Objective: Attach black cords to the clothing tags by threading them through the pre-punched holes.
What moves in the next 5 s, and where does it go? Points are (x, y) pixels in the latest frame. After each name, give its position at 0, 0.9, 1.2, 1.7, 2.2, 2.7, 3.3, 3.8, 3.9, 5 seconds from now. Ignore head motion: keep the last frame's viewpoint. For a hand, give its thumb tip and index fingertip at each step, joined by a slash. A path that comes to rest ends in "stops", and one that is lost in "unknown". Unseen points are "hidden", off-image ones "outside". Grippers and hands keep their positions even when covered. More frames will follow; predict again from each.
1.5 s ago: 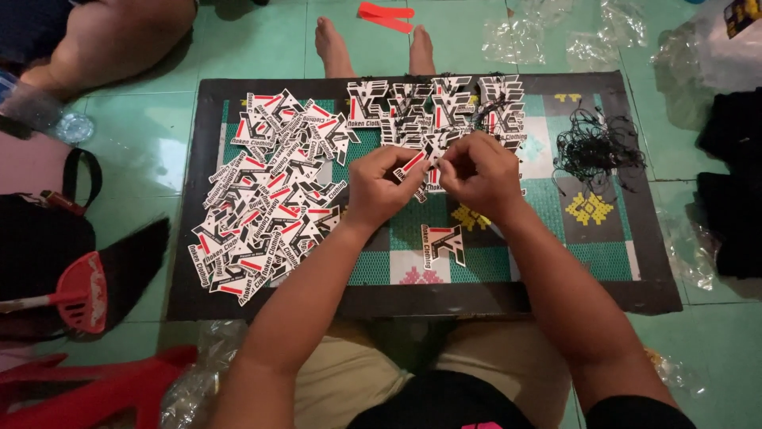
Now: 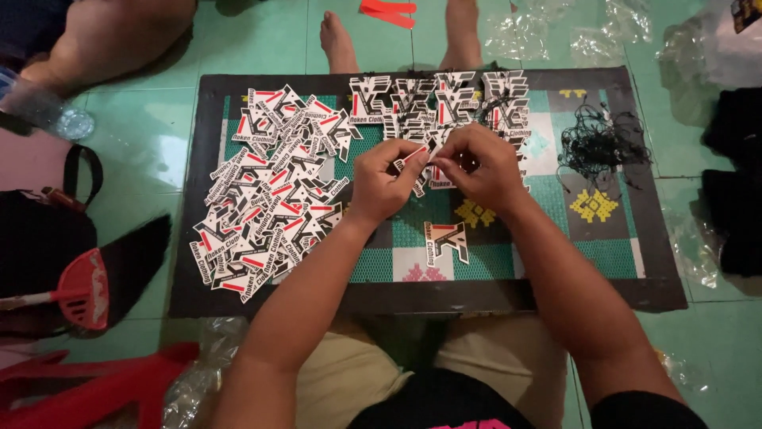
white, black and red clothing tag: (420, 162) (422, 155) (424, 158) (424, 159) (421, 155) (424, 152) (451, 229) (452, 229) (452, 228) (457, 225)
thin black cord: (433, 160) (433, 155) (437, 153) (437, 161) (444, 149) (484, 128) (509, 227) (511, 227) (511, 226) (515, 234)
left hand: (428, 150)/(428, 151) (424, 151)/(423, 154) (428, 150)/(432, 154) (431, 158)/(424, 151) (423, 149)/(420, 142) (422, 148)/(426, 140) (453, 226)/(451, 214) (453, 255)/(445, 208) (452, 253)/(445, 207) (472, 228)/(451, 197)
right hand: (437, 155)/(443, 156) (433, 158)/(440, 156) (438, 163)/(450, 146) (436, 165)/(430, 161) (456, 149)/(449, 156) (525, 105)/(529, 106) (551, 216)/(554, 215) (550, 216)/(553, 213) (552, 215)/(554, 213) (593, 186)/(600, 183)

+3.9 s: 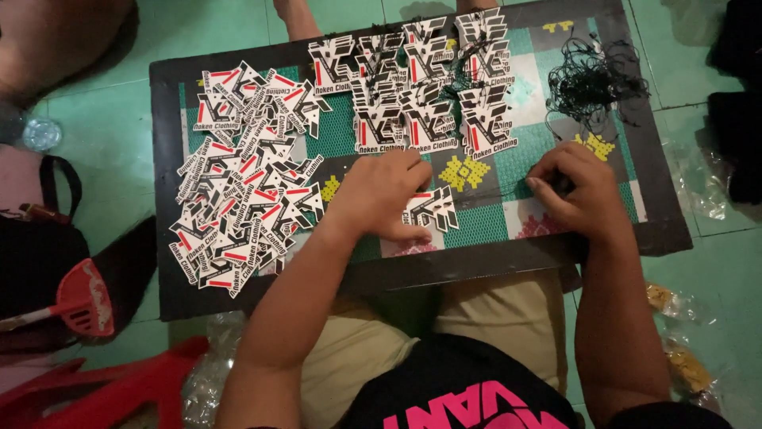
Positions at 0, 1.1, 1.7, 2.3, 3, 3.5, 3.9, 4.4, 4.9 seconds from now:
white, black and red clothing tag: (429, 209) (431, 206) (424, 227) stops
white, black and red clothing tag: hidden hidden hidden hidden (262, 215) (340, 168) (387, 153) (404, 169) (404, 168)
thin black cord: hidden (585, 133) (564, 116) (583, 87) (496, 105) (470, 132) (438, 145) (425, 162) (419, 161)
left hand: (431, 236)/(417, 188) (445, 209)/(420, 177) (407, 175)/(381, 169) (298, 219)/(269, 182) (276, 248)/(278, 222) (354, 175)/(344, 171) (388, 159)/(383, 155) (408, 178)/(395, 156) (411, 181)/(398, 161)
right hand: (534, 181)/(536, 178) (576, 144)/(584, 139) (564, 126)/(575, 123) (623, 61)/(610, 52) (538, 85)/(541, 81) (483, 123)/(483, 123) (447, 144)/(446, 135) (432, 155)/(434, 150) (430, 159)/(430, 154)

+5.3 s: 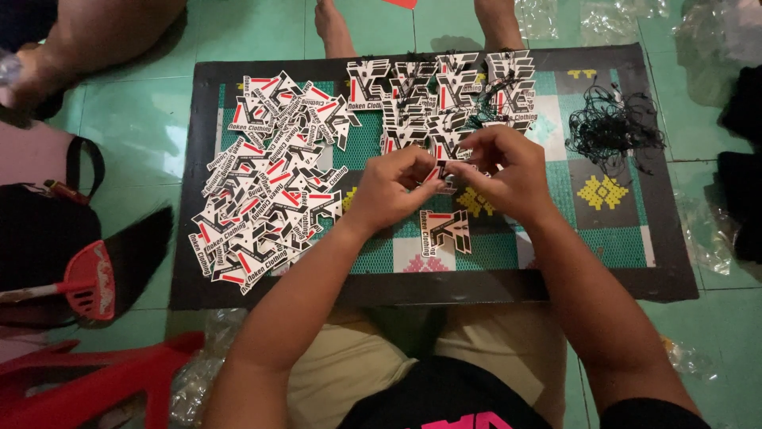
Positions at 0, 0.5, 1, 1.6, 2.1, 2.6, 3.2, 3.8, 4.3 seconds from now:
white, black and red clothing tag: (436, 175) (437, 177) (432, 171) (419, 203) (453, 218) stops
thin black cord: (451, 164) (450, 170) (473, 141) (502, 165) (519, 208) stops
left hand: (440, 181)/(438, 168) (443, 185)/(434, 174) (432, 177)/(432, 163) (424, 194)/(425, 186) (444, 244)/(425, 189) (451, 247)/(430, 191) stops
right hand: (454, 164)/(465, 147) (451, 171)/(446, 149) (491, 129)/(502, 112) (555, 143)/(560, 134) (556, 190)/(561, 188) (547, 188)/(552, 179) (551, 182)/(549, 173) (548, 178)/(552, 170) (555, 176)/(555, 170)

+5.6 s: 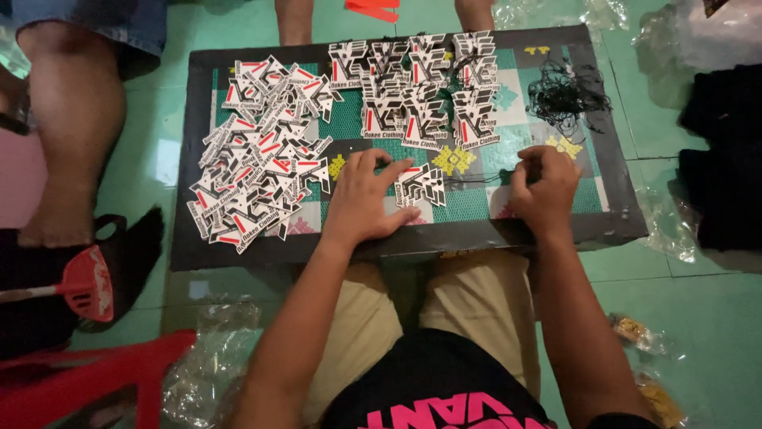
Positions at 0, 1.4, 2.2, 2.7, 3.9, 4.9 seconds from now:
left hand: (419, 214)/(408, 164) (435, 219)/(421, 173) (436, 218)/(421, 174) (437, 216)/(418, 174) (426, 215)/(424, 180) (426, 216)/(423, 184)
right hand: (522, 167)/(523, 159) (451, 206)/(453, 183) (460, 193)/(466, 188) (449, 205)/(454, 182) (442, 209)/(442, 183) (441, 210)/(443, 186)

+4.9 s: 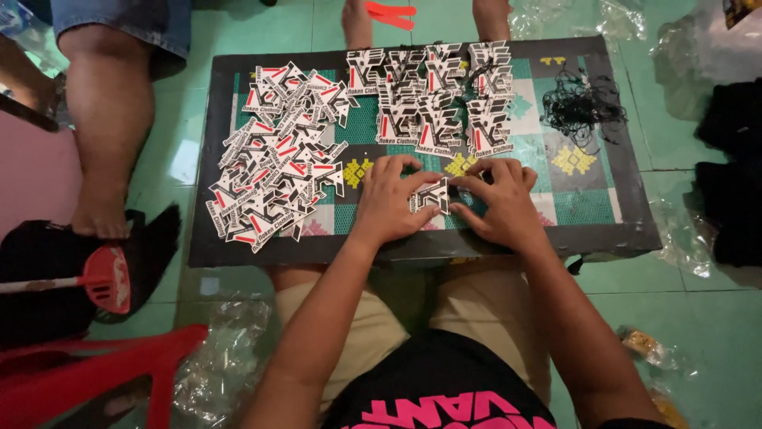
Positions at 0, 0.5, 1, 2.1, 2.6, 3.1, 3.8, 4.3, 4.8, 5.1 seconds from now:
white, black and red clothing tag: (321, 178) (321, 178) (321, 178) (321, 178) (321, 178) (321, 178) (321, 178) (341, 169) (419, 182) (426, 188)
left hand: (438, 212)/(436, 180) (436, 210)/(437, 178) (437, 211)/(435, 179) (437, 212)/(436, 179) (438, 210)/(437, 172) (437, 213)/(434, 177) (346, 187)/(336, 151) (347, 180)/(345, 163) (425, 182)/(416, 169) (428, 185)/(424, 171)
right hand: (452, 206)/(455, 183) (452, 205)/(453, 181) (451, 205)/(453, 183) (452, 204)/(454, 182) (453, 203)/(455, 181) (453, 204)/(453, 180) (454, 202)/(455, 182) (461, 201)/(466, 181) (603, 161)/(616, 147) (602, 155)/(606, 152)

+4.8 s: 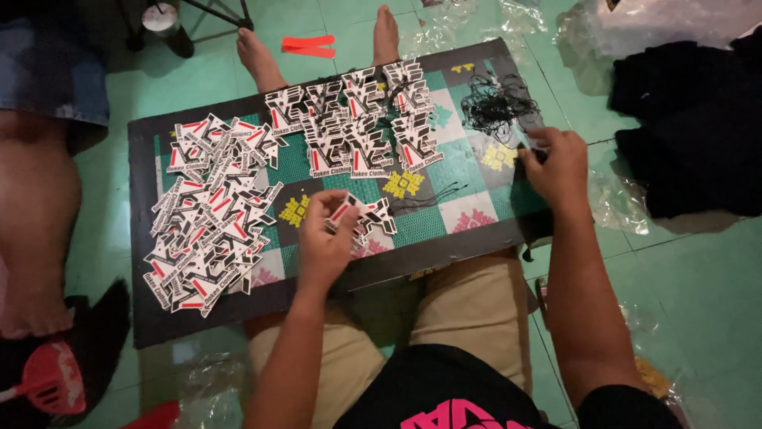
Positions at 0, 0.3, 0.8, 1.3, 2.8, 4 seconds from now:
white, black and red clothing tag: (342, 214) (351, 219) (351, 217) (356, 221) (364, 223) (366, 228)
thin black cord: (516, 141) (511, 143) (517, 126) (519, 154) (388, 217) (388, 217)
left hand: (356, 209)/(346, 197) (361, 211)/(355, 198) (362, 211)/(356, 196) (366, 222)/(363, 201) (373, 225)/(365, 210) (375, 227)/(371, 213)
right hand: (524, 152)/(532, 136) (523, 146)/(526, 142) (531, 125)/(528, 111) (553, 128)/(545, 103) (386, 218)/(389, 202) (382, 231)/(379, 202)

